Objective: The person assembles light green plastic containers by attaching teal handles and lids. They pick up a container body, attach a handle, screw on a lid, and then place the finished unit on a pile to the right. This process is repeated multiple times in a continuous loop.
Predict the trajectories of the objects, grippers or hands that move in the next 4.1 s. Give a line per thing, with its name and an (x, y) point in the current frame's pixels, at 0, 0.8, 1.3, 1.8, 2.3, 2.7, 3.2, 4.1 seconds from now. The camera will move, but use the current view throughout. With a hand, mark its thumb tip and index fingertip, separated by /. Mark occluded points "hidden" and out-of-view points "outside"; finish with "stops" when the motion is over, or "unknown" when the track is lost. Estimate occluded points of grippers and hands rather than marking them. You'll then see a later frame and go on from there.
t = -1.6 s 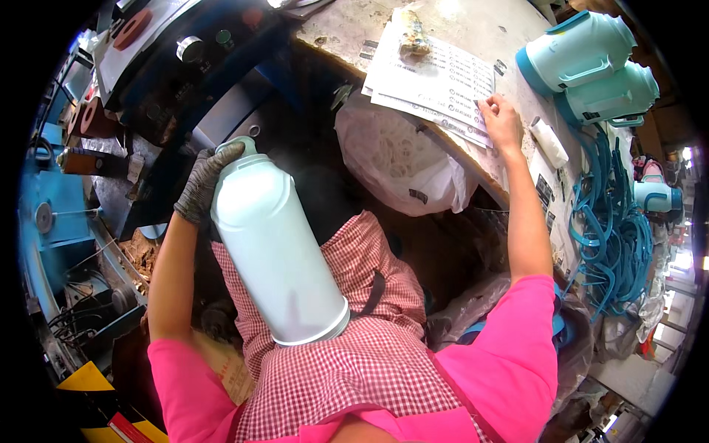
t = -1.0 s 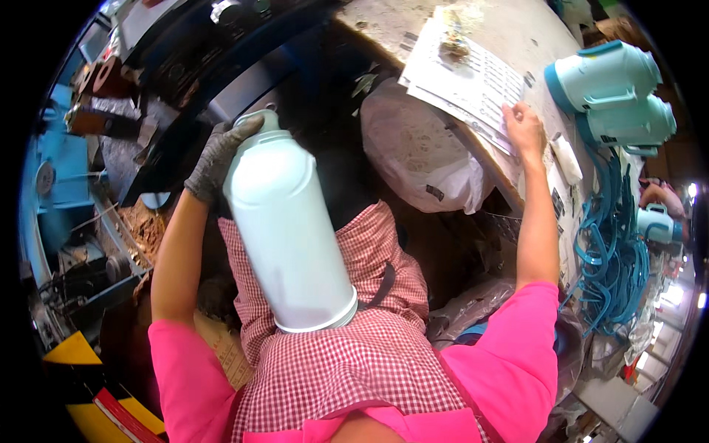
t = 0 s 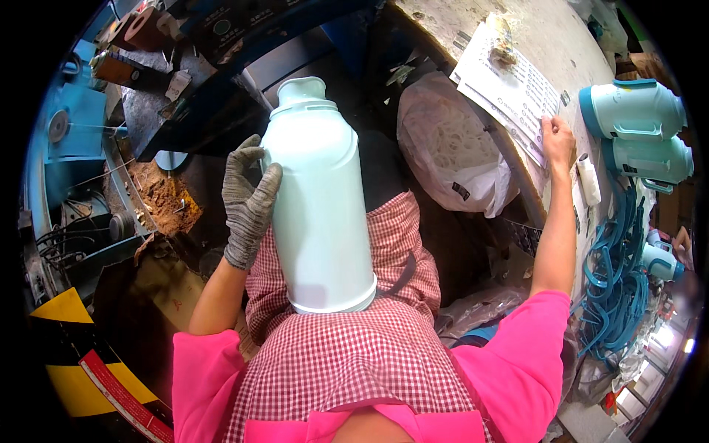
light green container body: (318, 199) (319, 199) (320, 197) (317, 202) (317, 201) (319, 211) (304, 208) (316, 197)
shiny logo sticker: hidden hidden (513, 110) (317, 189) (324, 186) (300, 181) (278, 177) hidden
left hand: (277, 168)/(264, 151) (276, 168)/(264, 151) (288, 163)/(271, 138) (292, 171)/(273, 139) (304, 183)/(274, 137) (336, 176)/(306, 118) (311, 83)/(290, 84) (297, 79)/(309, 85)
right hand: (545, 116)/(549, 124) (543, 117)/(547, 125) (507, 106)/(523, 124) (334, 184)/(357, 183) (341, 178)/(359, 180) (482, 89)/(489, 106) (550, 196)/(553, 193) (410, 245)/(412, 241)

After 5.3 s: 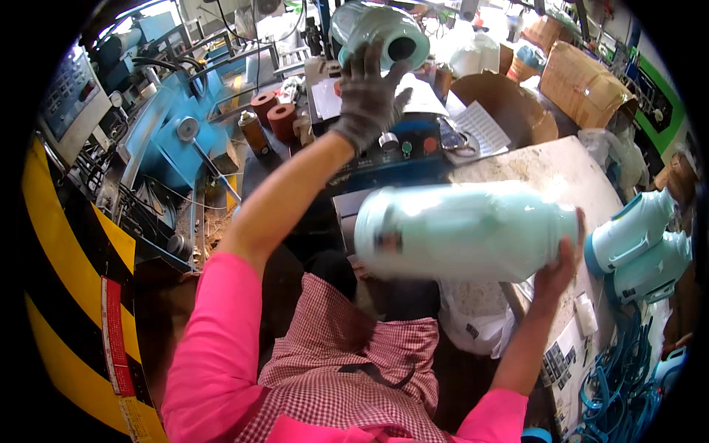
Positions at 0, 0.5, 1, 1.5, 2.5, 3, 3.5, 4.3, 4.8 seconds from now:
light green container body: (468, 230) (502, 104) (372, 40) (372, 40) (372, 40) (372, 40) (372, 40) (372, 40) hidden
light green container body: (379, 33) (349, 202) (285, 233) (328, 248) (391, 341) (373, 353) (376, 358) (390, 246) (401, 308)
teal carrying handle: hidden hidden hidden hidden (601, 316) (403, 265) (419, 274) (367, 215) (398, 349)
black label sticker: (388, 241) (441, 56) hidden hidden hidden hidden hidden hidden hidden
left hand: (406, 88)/(406, 65) (337, 292)/(313, 238) (230, 226)/(231, 209) (254, 228)/(258, 199) (407, 295)/(423, 243) (348, 306)/(348, 300) (368, 341)/(371, 323) (294, 217)/(297, 203) (396, 243)/(398, 253)
right hand: (561, 241)/(570, 207) (549, 170)/(581, 153) (396, 90)/(434, 61) (420, 194)/(435, 177) (546, 333)/(534, 337) (434, 332)/(429, 355) (447, 352)/(437, 367) (468, 302)/(451, 295) (508, 360)/(527, 349)

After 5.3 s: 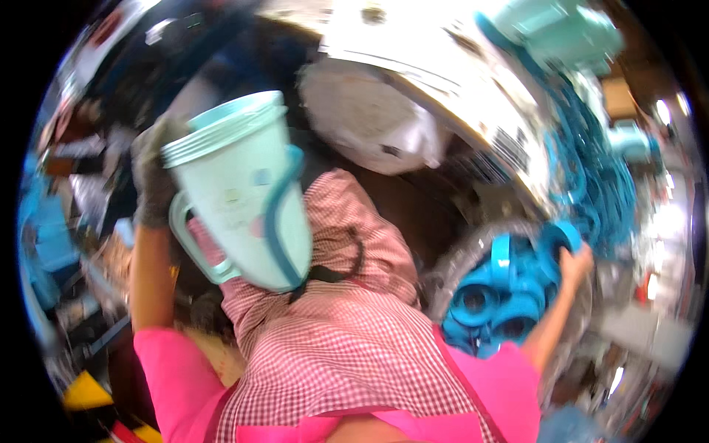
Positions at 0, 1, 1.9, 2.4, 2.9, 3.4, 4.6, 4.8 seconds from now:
light green container body: (244, 194) (71, 187) (229, 210) (232, 223) (246, 224) (259, 196) (513, 12) (524, 8)
teal carrying handle: (277, 216) (236, 237) (279, 232) (293, 221) (304, 222) (308, 184) hidden hidden
teal screw-on lid: (559, 244) (195, 121) (180, 137) (191, 136) (199, 137) (256, 103) (505, 34) (507, 29)
left hand: (166, 121)/(185, 132) (223, 201)/(188, 90) (211, 170)/(158, 127) (220, 145)/(180, 114) (222, 145)/(200, 104) (236, 84)/(239, 79) (259, 359)/(255, 360) (288, 374)/(276, 374)
right hand: (564, 249)/(578, 241) (343, 118)/(277, 81) (189, 117)/(204, 98) (212, 91)/(212, 95) (208, 98)/(217, 102) (251, 250)/(231, 242) (534, 34)/(539, 31) (535, 28)/(537, 26)

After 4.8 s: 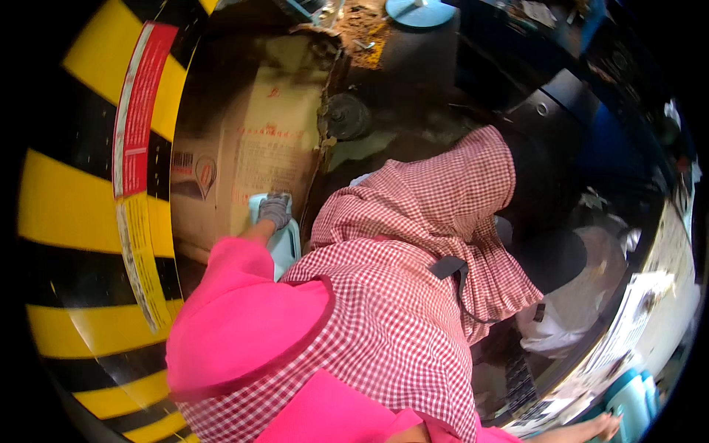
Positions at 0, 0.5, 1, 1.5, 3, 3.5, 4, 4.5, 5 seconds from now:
light green container body: (277, 233) (311, 136) (555, 201) (578, 235) (426, 54) (569, 123) (557, 278) (600, 232) (523, 214)
teal screw-on lid: (618, 390) (644, 380) stops
small white ring: hidden hidden hidden hidden hidden (599, 275) (593, 367) hidden hidden
small wrapped blade tool: (619, 365) (619, 365) (619, 365) (619, 365) (619, 365) (619, 365) (619, 365) (620, 356) (620, 347)
left hand: (287, 210)/(282, 195) (330, 140)/(311, 141) (478, 83)/(457, 32) (542, 126)/(527, 79) outside unknown
right hand: (616, 412)/(617, 413) (546, 244)/(558, 236) (573, 329)/(583, 306) (543, 398)/(569, 360) (559, 281)/(558, 281) (589, 288)/(598, 286) (559, 395)/(578, 390) (620, 397)/(630, 385) (615, 342)/(619, 343)

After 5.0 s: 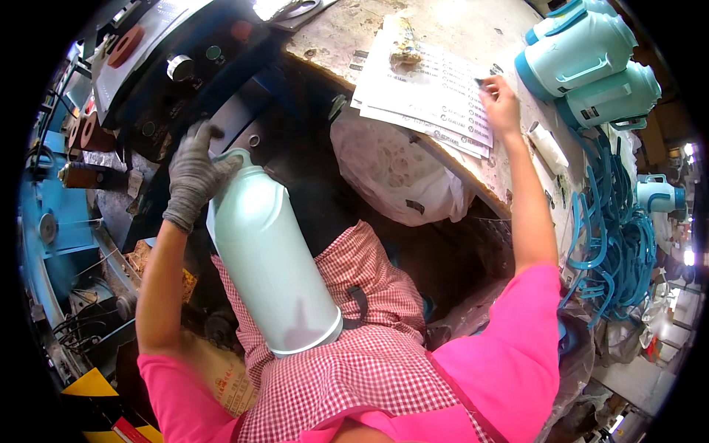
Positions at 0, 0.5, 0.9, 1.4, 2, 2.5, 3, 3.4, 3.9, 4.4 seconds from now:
light green container body: (269, 257) (278, 259) (271, 255) (282, 250) (278, 250) (276, 251) (268, 257) (252, 253) (278, 248) (283, 248)
shiny logo sticker: hidden (444, 116) (444, 113) (263, 255) (261, 247) (263, 245) (237, 237) hidden hidden hidden
black label sticker: hidden hidden hidden hidden hidden hidden hidden (547, 190) (368, 283) (311, 308)
small wrapped blade tool: (482, 82) (450, 115) hidden hidden hidden hidden (473, 91) (479, 96) stops
left hand: (237, 154)/(225, 135) (387, 132)/(397, 104) (253, 140)/(251, 115) (233, 233)/(220, 207) (232, 240)/(216, 207) (256, 249)/(221, 206) (237, 137)/(221, 121) (166, 171)/(199, 139) (233, 145)/(248, 147) (235, 147)/(249, 146)
right hand: (474, 91)/(477, 84) (449, 112)/(456, 115) (441, 109)/(460, 119) (275, 247)/(292, 245) (277, 239)/(296, 239) (291, 220)/(313, 220) (460, 120)/(468, 112) (545, 186)/(551, 179) (372, 273)/(375, 272) (307, 300)/(313, 295)

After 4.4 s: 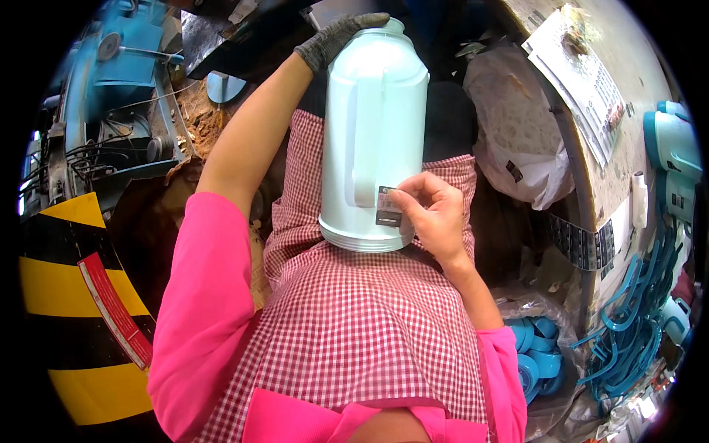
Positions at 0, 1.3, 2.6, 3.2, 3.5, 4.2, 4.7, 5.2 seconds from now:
light green container body: hidden (106, 24) (236, 99) (414, 190) (422, 240) (374, 206) (388, 218) (377, 180)
teal carrying handle: hidden hidden hidden hidden (680, 195) (404, 44) (428, 84) (461, 19)

